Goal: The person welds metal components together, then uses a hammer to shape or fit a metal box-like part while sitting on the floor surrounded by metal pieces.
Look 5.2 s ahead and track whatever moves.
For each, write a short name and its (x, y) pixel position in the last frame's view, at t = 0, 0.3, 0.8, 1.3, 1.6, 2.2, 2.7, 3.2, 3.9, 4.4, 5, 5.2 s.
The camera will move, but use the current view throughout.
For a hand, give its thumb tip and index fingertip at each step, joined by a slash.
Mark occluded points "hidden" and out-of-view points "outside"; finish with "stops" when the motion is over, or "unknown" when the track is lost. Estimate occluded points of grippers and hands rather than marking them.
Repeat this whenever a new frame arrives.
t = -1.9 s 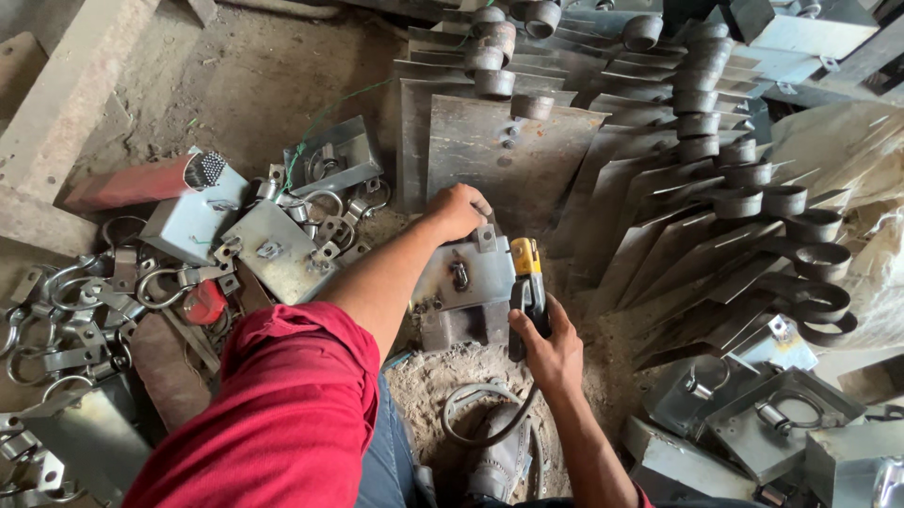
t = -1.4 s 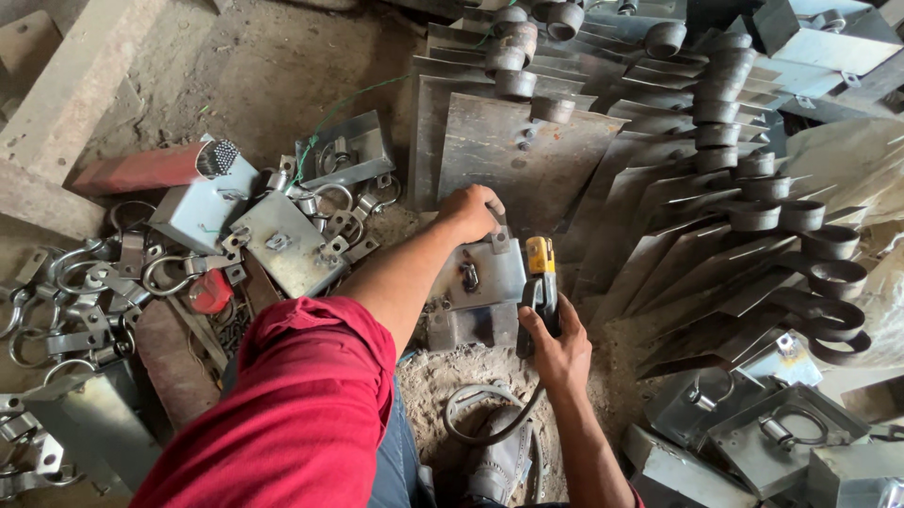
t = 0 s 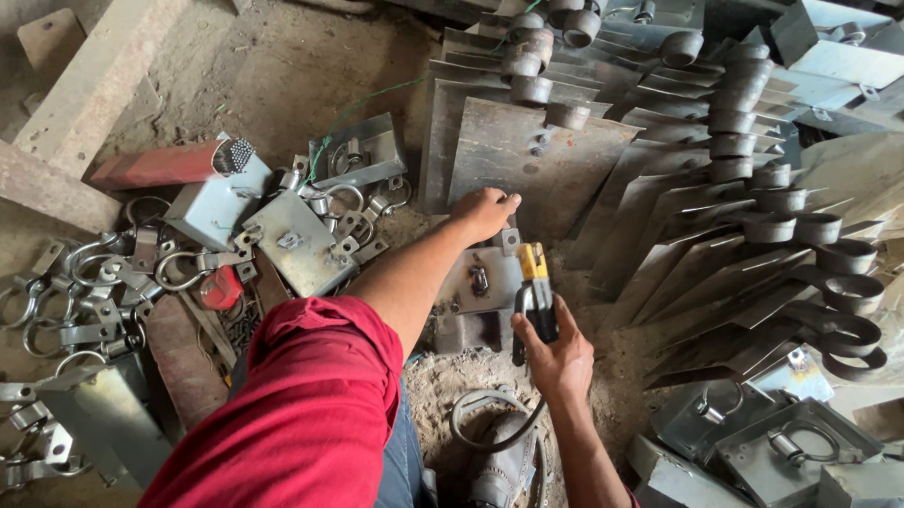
yellow and black electrode holder: (537, 294) (544, 292) (539, 294) (536, 294) (538, 297) (540, 296) (552, 290) (539, 291) (547, 293) (557, 286) stops
left hand: (519, 197)/(508, 212) (518, 195)/(507, 212) (518, 193)/(509, 210) (521, 193)/(510, 210) (523, 195)/(504, 210) (518, 195)/(506, 211) (517, 192)/(506, 212) (518, 191)/(507, 210) (515, 191)/(503, 209) (516, 212)/(506, 217) (509, 231)/(507, 227) (507, 223)/(502, 220)
right hand: (516, 316)/(557, 295) (521, 315)/(560, 292) (518, 315)/(550, 292) (514, 315)/(554, 294) (520, 325)/(547, 300) (518, 319)/(555, 290) (534, 310)/(558, 292) (522, 313)/(552, 295) (527, 317)/(557, 285) (536, 309)/(562, 292) (542, 309)/(563, 295) (559, 302)/(548, 299)

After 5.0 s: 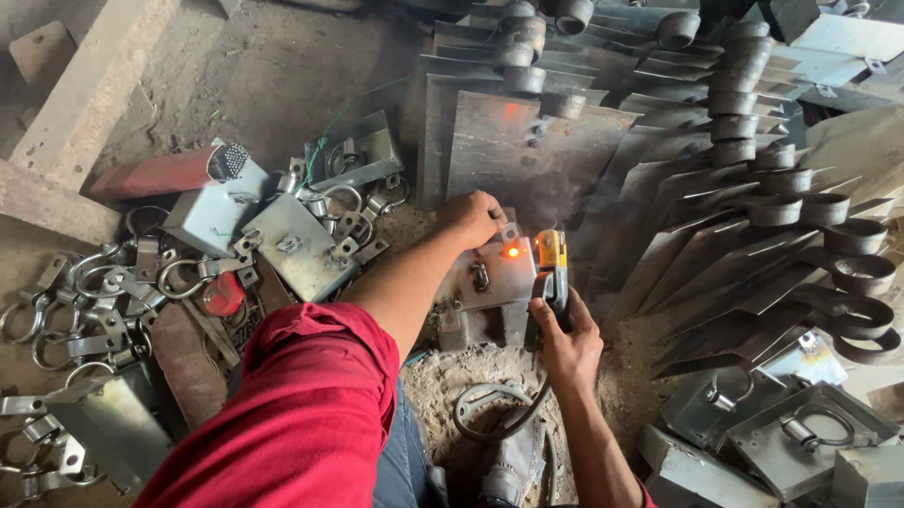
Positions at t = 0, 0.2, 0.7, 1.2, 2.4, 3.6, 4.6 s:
yellow and black electrode holder: (554, 279) (554, 279) (550, 271) (540, 264) (545, 258) (536, 268) (577, 290)
left hand: (502, 227)/(500, 223) (500, 219)/(495, 216) (481, 197)/(483, 183) (454, 190)/(453, 181) (445, 188)/(444, 180) (447, 192)/(445, 186) (451, 184)/(451, 177)
right hand: (537, 304)/(558, 289) (554, 296)/(543, 294) (562, 274)/(542, 294) (523, 277)/(550, 265) (534, 273)/(550, 264) (515, 283)/(540, 272) (568, 308)/(572, 309)

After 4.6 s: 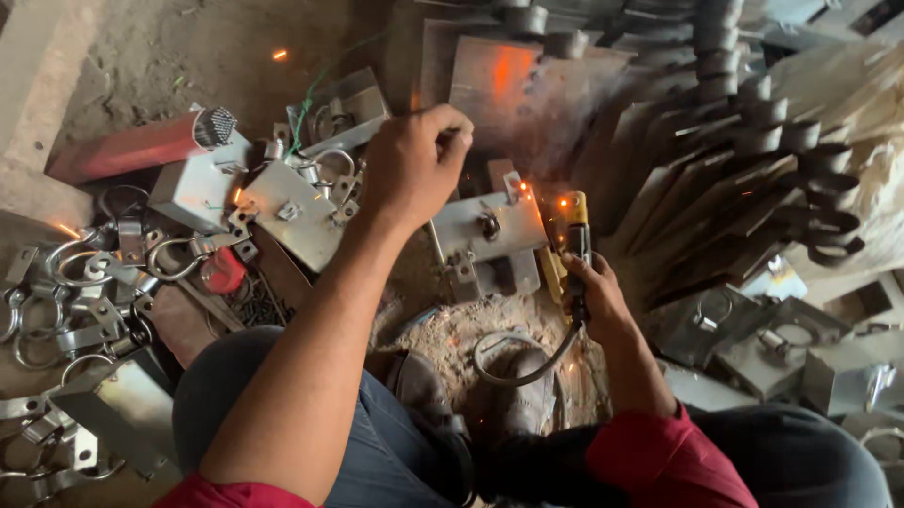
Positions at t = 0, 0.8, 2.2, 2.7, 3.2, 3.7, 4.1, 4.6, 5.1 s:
yellow and black electrode holder: (576, 243) (582, 300) (874, 286) outside outside (839, 283) (713, 276) (748, 292) (796, 303)
short welding rod stub: hidden hidden outside (781, 235) (675, 259) (605, 275) (651, 225) hidden hidden
left hand: (467, 136)/(466, 130) (472, 145)/(471, 140) (565, 309)/(558, 302) (602, 314)/(594, 311) (596, 292)/(585, 302) (602, 274)/(602, 270) (634, 220)/(634, 214) (386, 188)/(381, 203) (161, 197)/(201, 253)
right hand: (570, 260)/(572, 261) (574, 316)/(593, 319) (824, 294)/(832, 290) (875, 312)/(873, 306) (867, 305)/(868, 292) (802, 293)/(800, 292) (696, 288)/(687, 283) (728, 304)/(722, 293) (770, 318)/(759, 292)

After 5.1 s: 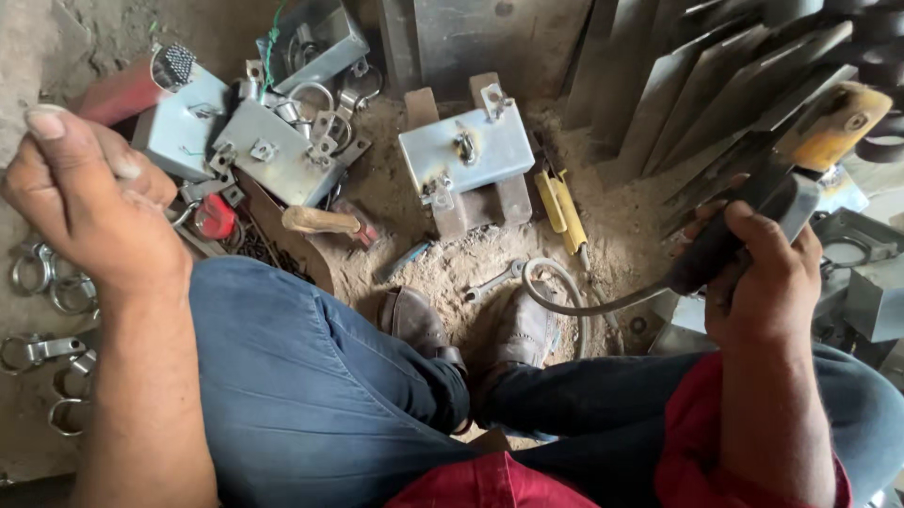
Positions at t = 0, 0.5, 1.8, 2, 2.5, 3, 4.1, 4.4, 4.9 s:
yellow and black electrode holder: (777, 190) (746, 186) (710, 191) (706, 192) (688, 197) (652, 192) (643, 200) (621, 207) (593, 218)
left hand: (49, 130)/(117, 188) (145, 161)/(182, 146) (179, 169)/(204, 154) (181, 170)/(209, 153) (90, 82)/(83, 52) (191, 101)/(185, 89) (260, 86)/(262, 61) (262, 93)/(268, 100) (503, 83)/(478, 115)
right hand: (745, 211)/(737, 184) (719, 208)/(705, 198) (683, 211)/(681, 197) (684, 211)/(680, 200) (668, 211)/(663, 205) (626, 216)/(632, 204) (620, 222)/(626, 199) (602, 233)/(604, 206) (614, 235)/(568, 220)

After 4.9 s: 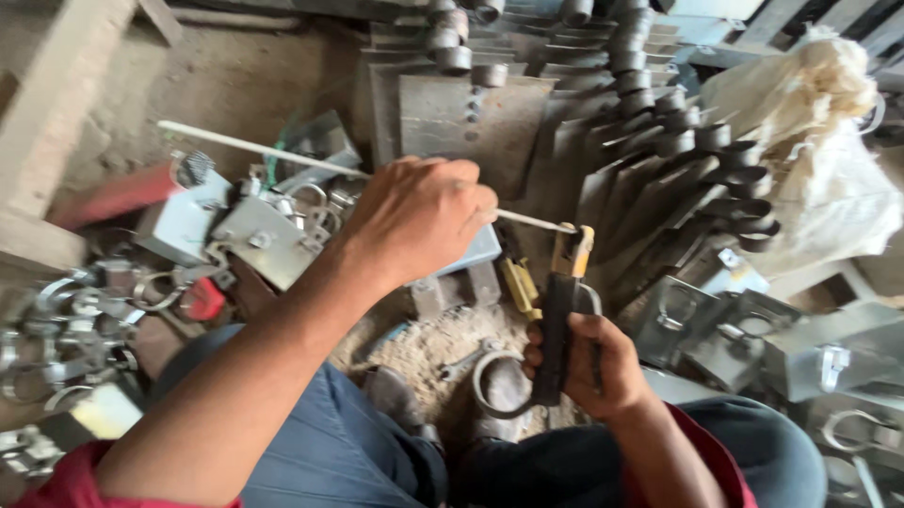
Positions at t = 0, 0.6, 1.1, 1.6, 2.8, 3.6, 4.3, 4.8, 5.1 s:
yellow and black electrode holder: (562, 303) (569, 300) (572, 293) (731, 288) (589, 360) (593, 366) (664, 328) (588, 370) (588, 372)
long welding rod: (364, 175) (381, 215) (395, 240) (570, 186) (503, 271) (511, 274) (568, 225) (511, 277) (524, 292)
left hand: (489, 198)/(468, 220) (487, 226)/(480, 239) (507, 234)/(506, 236) (407, 175)/(398, 171) (355, 166)/(350, 159) (359, 171)/(356, 162) (368, 175)/(366, 165) stops
right hand: (581, 319)/(541, 305) (573, 323)/(546, 314) (559, 315)/(555, 306) (701, 319)/(694, 303) (555, 376)/(579, 332) (566, 384)/(592, 341) (615, 349)/(644, 318) (557, 387)/(587, 351) (560, 390)/(589, 358)

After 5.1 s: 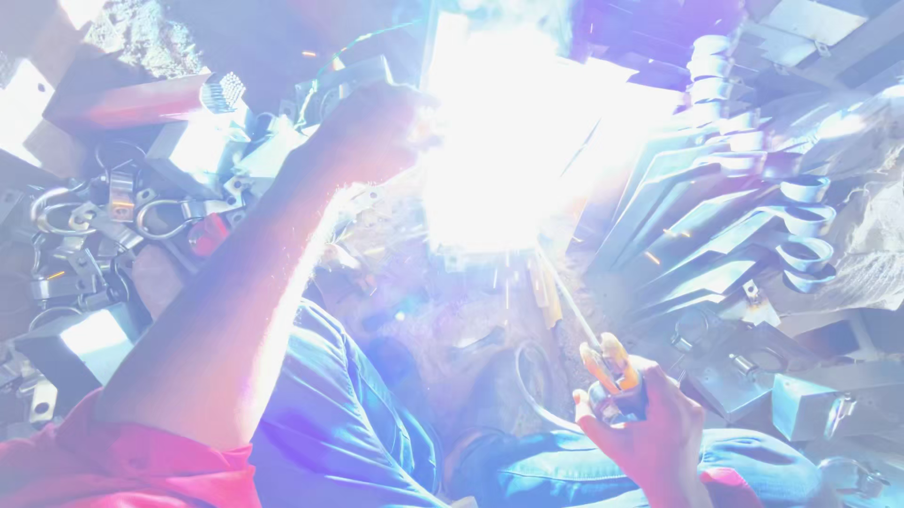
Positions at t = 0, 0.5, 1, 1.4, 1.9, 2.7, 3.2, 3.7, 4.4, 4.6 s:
yellow and black electrode holder: (616, 384) (622, 383) (609, 381) (611, 384) (630, 392) (642, 369) (655, 366) (653, 367) (695, 369) (675, 368)
long welding rod: (564, 291) (561, 267) (551, 276) (555, 281) (569, 259) (580, 258) (597, 255) (603, 263) (643, 240) (616, 249)
left hand: (431, 138)/(426, 127) (437, 149)/(434, 134) (441, 146)/(440, 128) (439, 146)/(434, 134) (440, 149)/(436, 132) (440, 155)/(440, 141) (443, 157)/(443, 142) (440, 153)/(442, 136) (442, 161)/(444, 141) (443, 160)/(445, 142)
right hand: (582, 396)/(620, 370) (584, 389)/(628, 365) (574, 391)/(611, 358) (575, 394)/(613, 366) (584, 390)/(630, 360) (593, 381)/(639, 359) (604, 377)/(652, 347) (605, 381)/(642, 365) (630, 371)/(677, 354) (617, 376)/(657, 354)

